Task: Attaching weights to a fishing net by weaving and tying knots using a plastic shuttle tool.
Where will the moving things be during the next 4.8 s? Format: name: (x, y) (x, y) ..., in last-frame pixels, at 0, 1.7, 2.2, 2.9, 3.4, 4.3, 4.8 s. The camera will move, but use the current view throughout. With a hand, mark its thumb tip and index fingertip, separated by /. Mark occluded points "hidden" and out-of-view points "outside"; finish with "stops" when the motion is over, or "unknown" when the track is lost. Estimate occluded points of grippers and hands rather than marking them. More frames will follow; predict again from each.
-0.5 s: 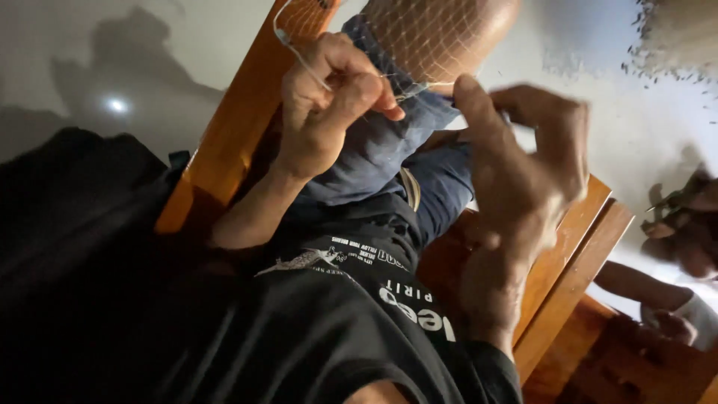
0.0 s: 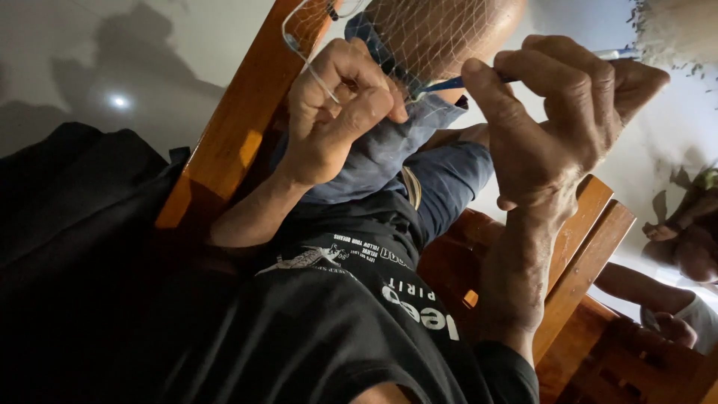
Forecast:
blue plastic netting shuttle: (510, 74) (483, 233) (460, 205) (469, 183) (472, 155) (492, 154) (487, 154)
fishing net with weighted cord: (409, 45) (394, 47) (398, 50) (387, 31) (406, 78) (432, 85) (410, 67)
left hand: (385, 97)/(381, 98) (375, 115)/(384, 123) (426, 137)/(392, 123) (360, 88)/(374, 82) (341, 91)/(344, 73) (382, 98)/(406, 94) (287, 48)/(309, 34)
right hand: (467, 51)/(489, 65) (479, 188)/(486, 166) (404, 179)/(388, 166) (488, 153)/(482, 163) (460, 136)/(455, 136) (486, 134)/(474, 135) (481, 130)/(472, 133)

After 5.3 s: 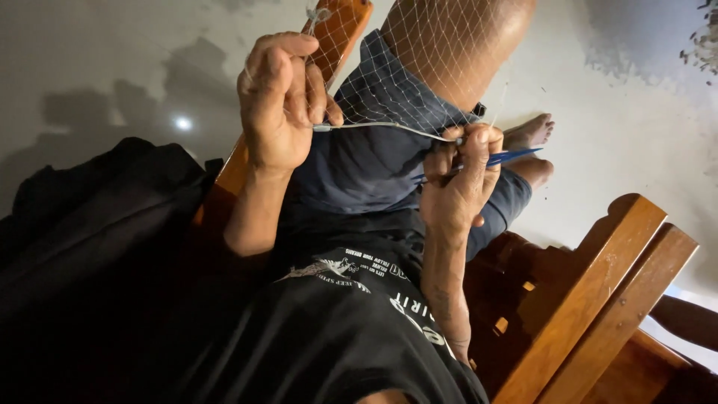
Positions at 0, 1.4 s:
blue plastic netting shuttle: (488, 160) (456, 200)
fishing net with weighted cord: (402, 76) (414, 98)
left hand: (283, 61)/(312, 48) (394, 128)/(412, 133)
right hand: (484, 134)/(470, 140) (422, 178)/(420, 175)

